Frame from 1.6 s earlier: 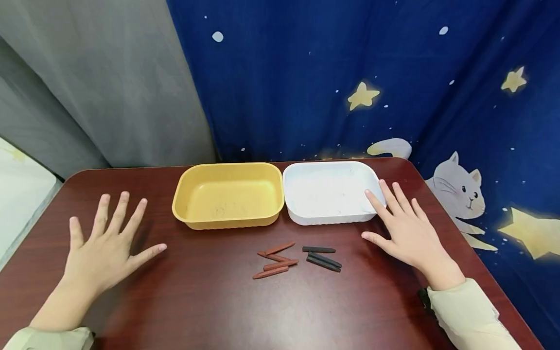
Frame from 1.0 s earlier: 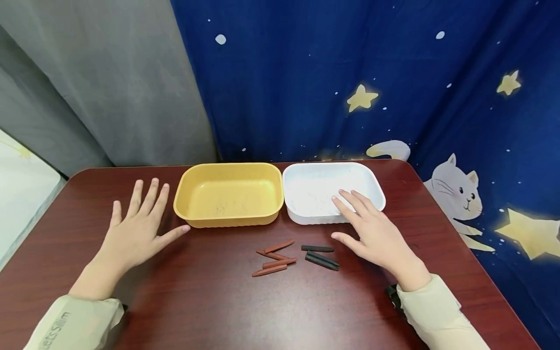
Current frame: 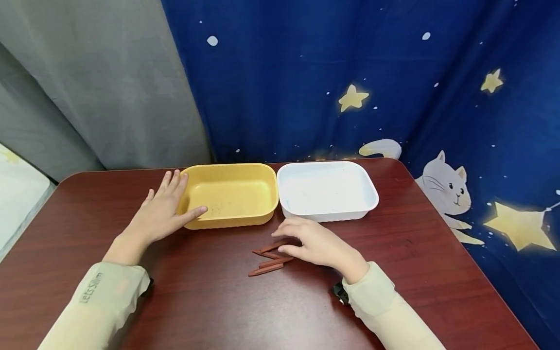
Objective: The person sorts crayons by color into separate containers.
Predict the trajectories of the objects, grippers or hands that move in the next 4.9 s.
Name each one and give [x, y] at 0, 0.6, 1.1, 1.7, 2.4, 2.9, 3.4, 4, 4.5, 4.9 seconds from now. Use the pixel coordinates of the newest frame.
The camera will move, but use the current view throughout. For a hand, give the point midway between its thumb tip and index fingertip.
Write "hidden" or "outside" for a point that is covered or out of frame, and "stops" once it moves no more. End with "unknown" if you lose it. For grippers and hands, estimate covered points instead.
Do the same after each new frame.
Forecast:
brown crayon: [272, 247] [269, 249] [268, 249] [271, 251] [266, 247] [254, 234] [242, 218] [234, 198] stops
right hand: [270, 244] [264, 246] [263, 249] [269, 253] [262, 248] [247, 237] [236, 218] [228, 200] stops

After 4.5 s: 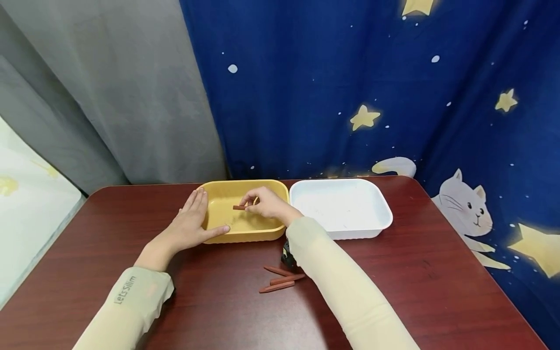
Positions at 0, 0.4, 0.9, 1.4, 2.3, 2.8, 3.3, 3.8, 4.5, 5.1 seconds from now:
right hand: [238, 210] [240, 212] [243, 215] [245, 202] [270, 210] [278, 236] [279, 264] [281, 278] [285, 280] [282, 275]

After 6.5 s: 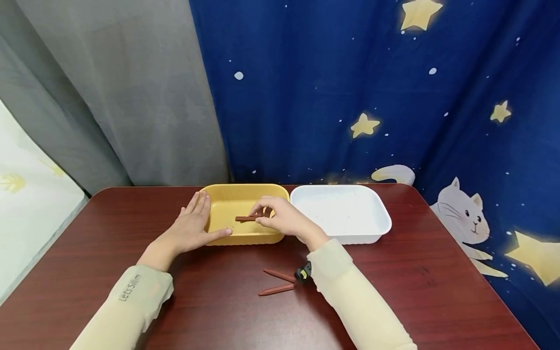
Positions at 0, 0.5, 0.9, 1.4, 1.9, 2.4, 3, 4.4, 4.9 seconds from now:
brown crayon: [250, 218] [235, 209] [232, 210] [236, 217] stops
right hand: [248, 220] [234, 210] [230, 211] [234, 217] [233, 210] [251, 205] [271, 232] [276, 278] [277, 278]

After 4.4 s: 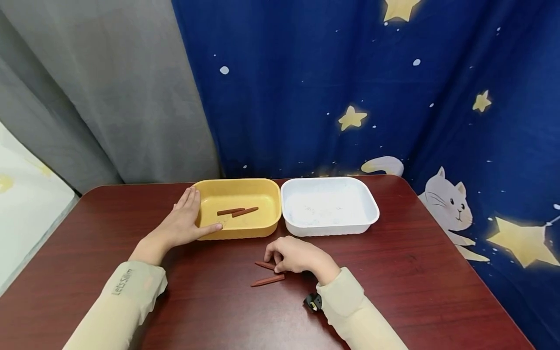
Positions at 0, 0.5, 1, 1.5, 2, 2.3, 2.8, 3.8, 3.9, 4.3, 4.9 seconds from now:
brown crayon: [268, 265] [266, 269] [258, 257] [251, 241] [247, 222] [244, 214] [235, 206] stops
right hand: [267, 269] [267, 269] [258, 259] [252, 243] [247, 223] [244, 215] [234, 208] [229, 206] [229, 206] [231, 206] [226, 204]

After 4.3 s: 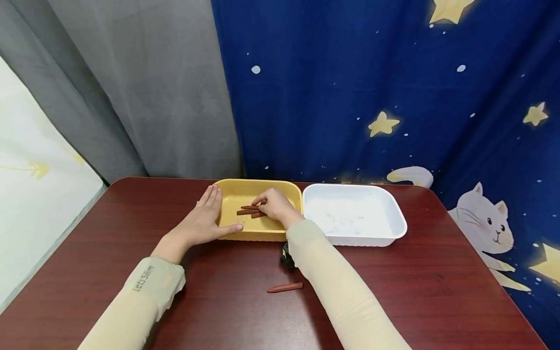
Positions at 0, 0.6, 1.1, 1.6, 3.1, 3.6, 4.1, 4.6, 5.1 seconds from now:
right hand: [250, 207] [246, 205] [243, 202] [245, 199] [278, 250] [276, 285] [283, 293] [288, 291] [288, 285]

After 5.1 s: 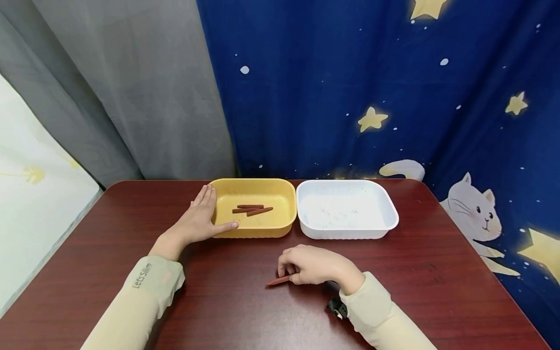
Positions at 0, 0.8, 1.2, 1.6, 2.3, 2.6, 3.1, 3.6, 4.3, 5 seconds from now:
brown crayon: [281, 280] [272, 271] [270, 252] [267, 237] [258, 213] [254, 211] [250, 216] [252, 220] stops
right hand: [283, 279] [273, 271] [272, 253] [270, 237] [260, 215] [255, 213] [250, 217] [252, 219] [249, 214] [290, 190]

